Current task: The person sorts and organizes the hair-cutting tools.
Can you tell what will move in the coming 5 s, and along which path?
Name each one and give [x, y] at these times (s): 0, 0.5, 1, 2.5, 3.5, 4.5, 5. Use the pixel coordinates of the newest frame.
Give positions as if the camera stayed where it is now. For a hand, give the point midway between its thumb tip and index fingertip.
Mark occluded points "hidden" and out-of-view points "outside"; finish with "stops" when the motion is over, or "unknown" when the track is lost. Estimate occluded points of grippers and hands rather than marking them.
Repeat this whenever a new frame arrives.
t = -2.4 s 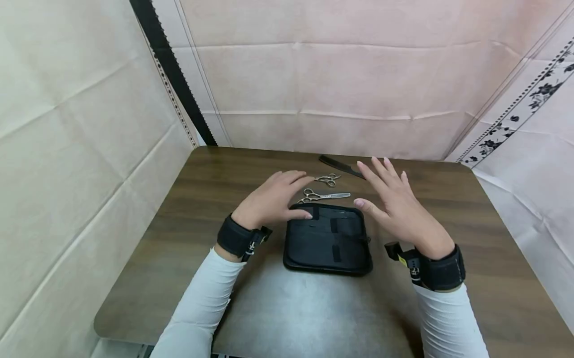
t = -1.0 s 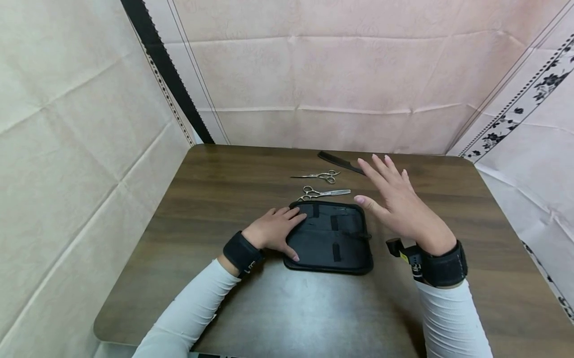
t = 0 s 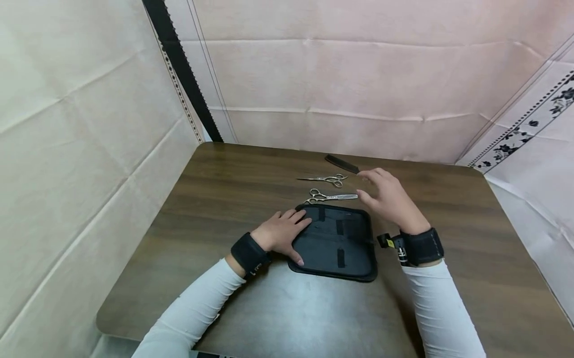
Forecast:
silver pointed hair-cutting scissors: [324, 179] [324, 179] [324, 179] [320, 185] [322, 188] [329, 183] [336, 182]
right hand: [356, 184] [345, 181] [338, 178] [333, 188] [338, 193] [344, 193] [351, 193]

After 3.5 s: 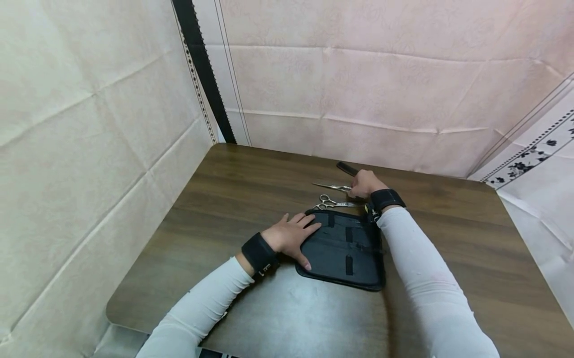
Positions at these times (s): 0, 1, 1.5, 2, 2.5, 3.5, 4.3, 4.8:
silver pointed hair-cutting scissors: [337, 188] [345, 184] [352, 183] [356, 185] [357, 187] [377, 201] [388, 214] [394, 223]
right hand: [352, 195] [358, 195] [365, 196] [369, 200] [375, 201] [399, 213] [414, 224] [420, 230]

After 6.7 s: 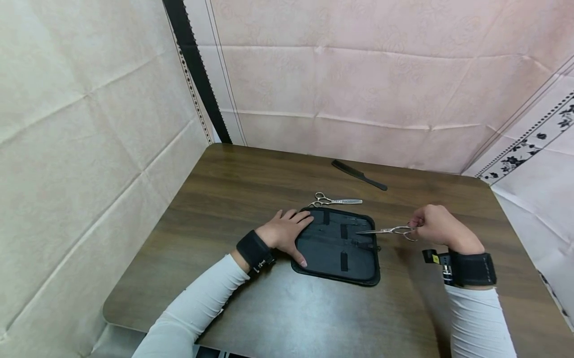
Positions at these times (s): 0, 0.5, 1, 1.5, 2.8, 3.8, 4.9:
silver pointed hair-cutting scissors: [387, 231] [382, 230] [377, 231] [374, 231] [368, 233] [360, 233] [356, 232]
right hand: [411, 233] [403, 234] [399, 234] [394, 236] [390, 239] [382, 241] [377, 238]

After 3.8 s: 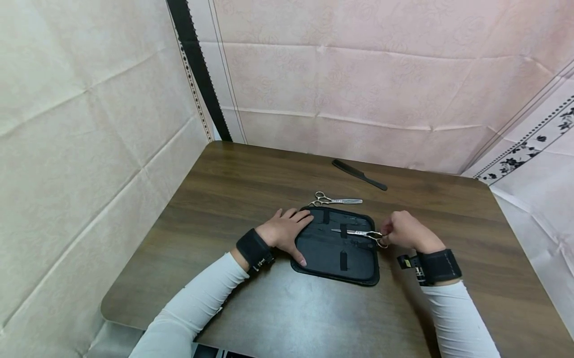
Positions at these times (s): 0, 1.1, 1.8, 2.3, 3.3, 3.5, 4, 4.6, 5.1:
silver pointed hair-cutting scissors: [360, 233] [355, 231] [351, 231] [349, 231] [348, 230] [347, 230] [343, 229] [338, 229] [337, 229]
right hand: [381, 241] [377, 238] [373, 237] [370, 237] [367, 236] [366, 236] [362, 236] [356, 235] [355, 232]

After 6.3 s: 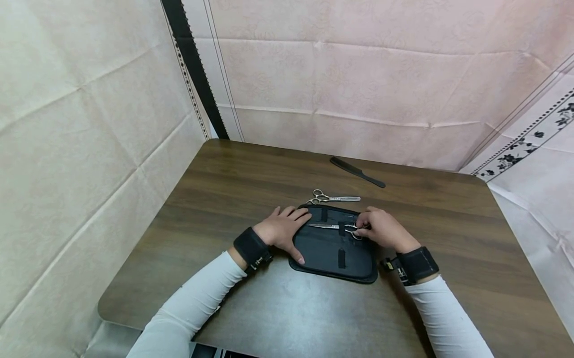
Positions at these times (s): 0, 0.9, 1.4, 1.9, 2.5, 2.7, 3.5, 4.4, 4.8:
right hand: [355, 232] [356, 232] [359, 233] [358, 233] [358, 233] [357, 232] [360, 244] stops

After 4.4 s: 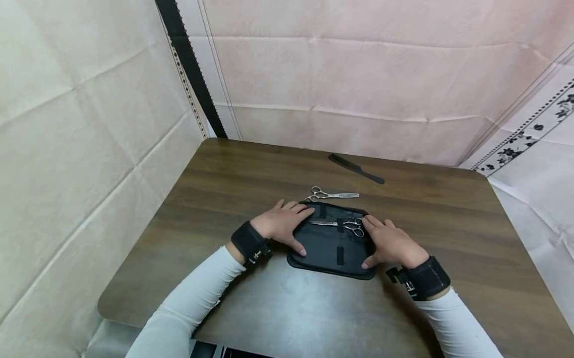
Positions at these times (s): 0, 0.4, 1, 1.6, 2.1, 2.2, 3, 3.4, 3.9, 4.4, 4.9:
silver thinning shears: [333, 195] [333, 195] [335, 196] [336, 196] [335, 196] [335, 196] [329, 195] [326, 194] [318, 191] [312, 193] [306, 199]
left hand: [310, 228] [315, 195] [317, 194] [318, 194] [316, 194] [316, 194] [309, 194] [306, 194] [300, 192] [291, 193] [284, 197]

